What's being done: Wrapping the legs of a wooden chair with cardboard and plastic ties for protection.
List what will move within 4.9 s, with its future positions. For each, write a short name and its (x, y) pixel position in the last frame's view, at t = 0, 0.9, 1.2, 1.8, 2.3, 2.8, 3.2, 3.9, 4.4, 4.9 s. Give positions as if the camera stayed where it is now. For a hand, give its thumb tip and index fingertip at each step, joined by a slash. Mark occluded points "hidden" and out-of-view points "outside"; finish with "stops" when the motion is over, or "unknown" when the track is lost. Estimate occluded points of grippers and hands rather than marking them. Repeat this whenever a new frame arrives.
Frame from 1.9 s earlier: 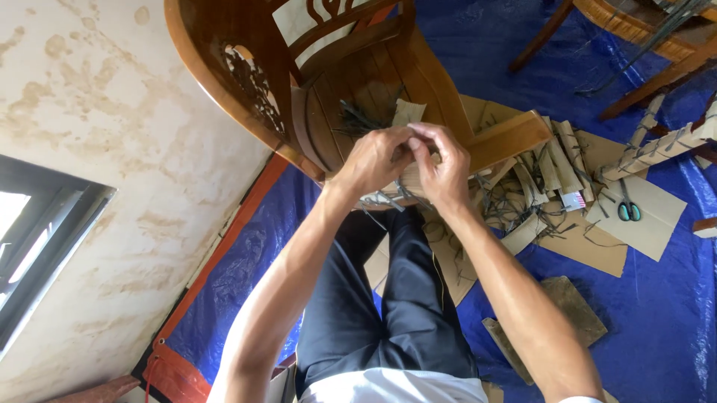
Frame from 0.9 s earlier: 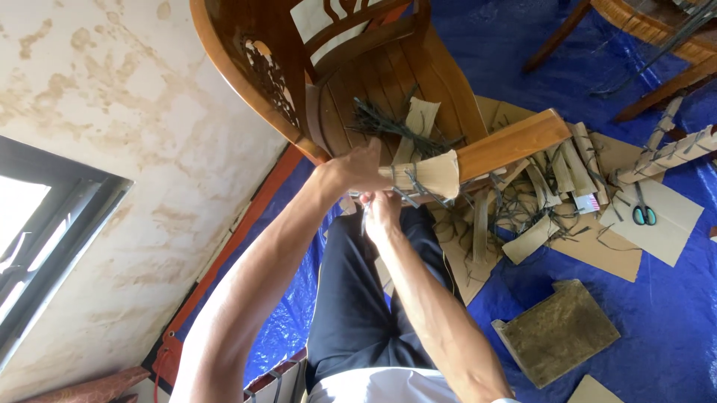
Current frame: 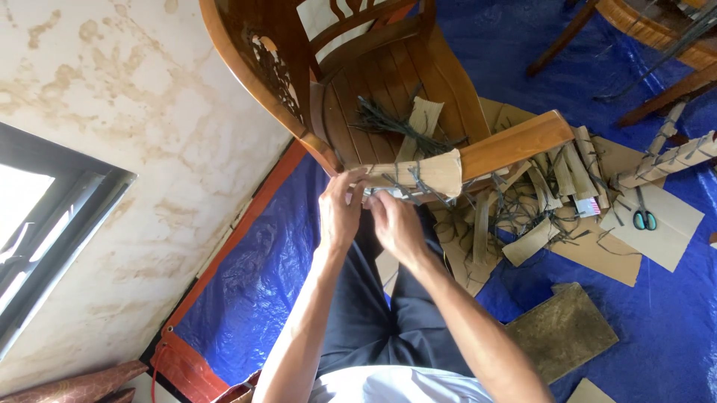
grey plastic tie: (367, 193) (361, 179) (357, 182) (363, 167) (363, 172) (366, 186) (368, 191) (378, 180) stops
left hand: (362, 183)/(360, 168) (360, 179)/(361, 169) (362, 177)/(361, 167) (358, 175)/(354, 169) (367, 187)/(366, 183) (360, 181)/(363, 187) (362, 179)/(369, 190) (366, 201)/(366, 199) stops
right hand: (372, 200)/(369, 204) (372, 178)/(366, 174) (367, 177)/(366, 175) (367, 175)/(373, 181) (368, 181)/(371, 184) (373, 177)/(374, 175) (370, 185)/(372, 181) (384, 155)/(387, 161) (381, 171)/(383, 165) (379, 173)/(383, 169)

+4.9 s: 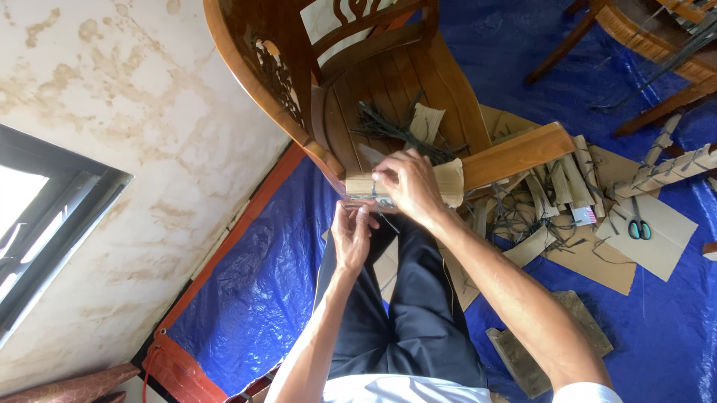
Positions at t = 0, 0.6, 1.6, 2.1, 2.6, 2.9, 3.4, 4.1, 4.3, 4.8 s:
left hand: (366, 207)/(365, 203) (363, 209)/(362, 207) (362, 192)/(360, 184) (369, 192)/(365, 188) (363, 189)/(358, 182) (365, 190)/(365, 181) (366, 198)/(359, 196) (350, 211)/(344, 204) (346, 226)/(341, 220) (347, 230)/(343, 226)
right hand: (377, 178)/(381, 174) (374, 179)/(374, 178) (370, 184)/(368, 184) (373, 191)/(371, 185) (370, 185)/(371, 177) (373, 186)/(373, 181) (384, 170)/(386, 173) (428, 111)/(427, 107) (434, 129)/(430, 128) (411, 156)/(417, 147)

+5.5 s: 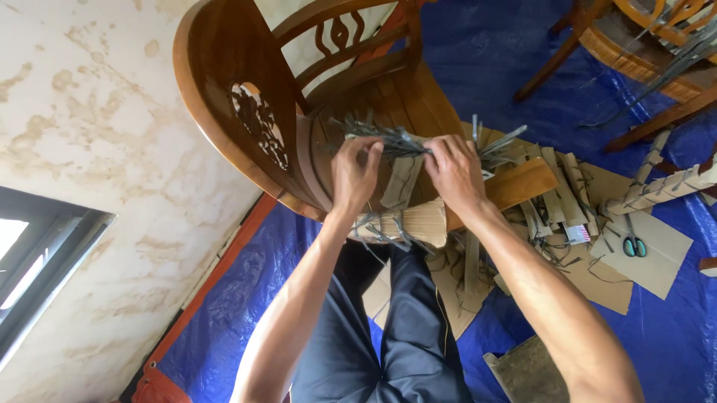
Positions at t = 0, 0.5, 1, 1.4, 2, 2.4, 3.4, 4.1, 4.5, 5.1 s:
bundle of grey plastic ties: (417, 144) (421, 153) (419, 157) (419, 156) (419, 156) (418, 156) (427, 152) (446, 163) (407, 165) (407, 165)
grey plastic tie: hidden hidden hidden hidden hidden hidden (343, 135) (314, 146) (321, 140) (322, 137)
left hand: (378, 145)/(377, 143) (385, 142)/(386, 148) (387, 145)/(390, 151) (394, 148)/(400, 150) (398, 149)/(403, 150) (393, 147)/(398, 147) (354, 136)/(359, 133) (332, 142)/(335, 139) (341, 139)/(346, 136) (345, 139)/(351, 135)
right hand: (429, 154)/(430, 146) (428, 158)/(428, 148) (426, 160)/(425, 150) (425, 160)/(424, 151) (423, 160)/(422, 151) (424, 161)/(423, 152) (433, 157)/(433, 149) (452, 166)/(454, 159) (437, 152)/(438, 139) (440, 151)/(439, 145)

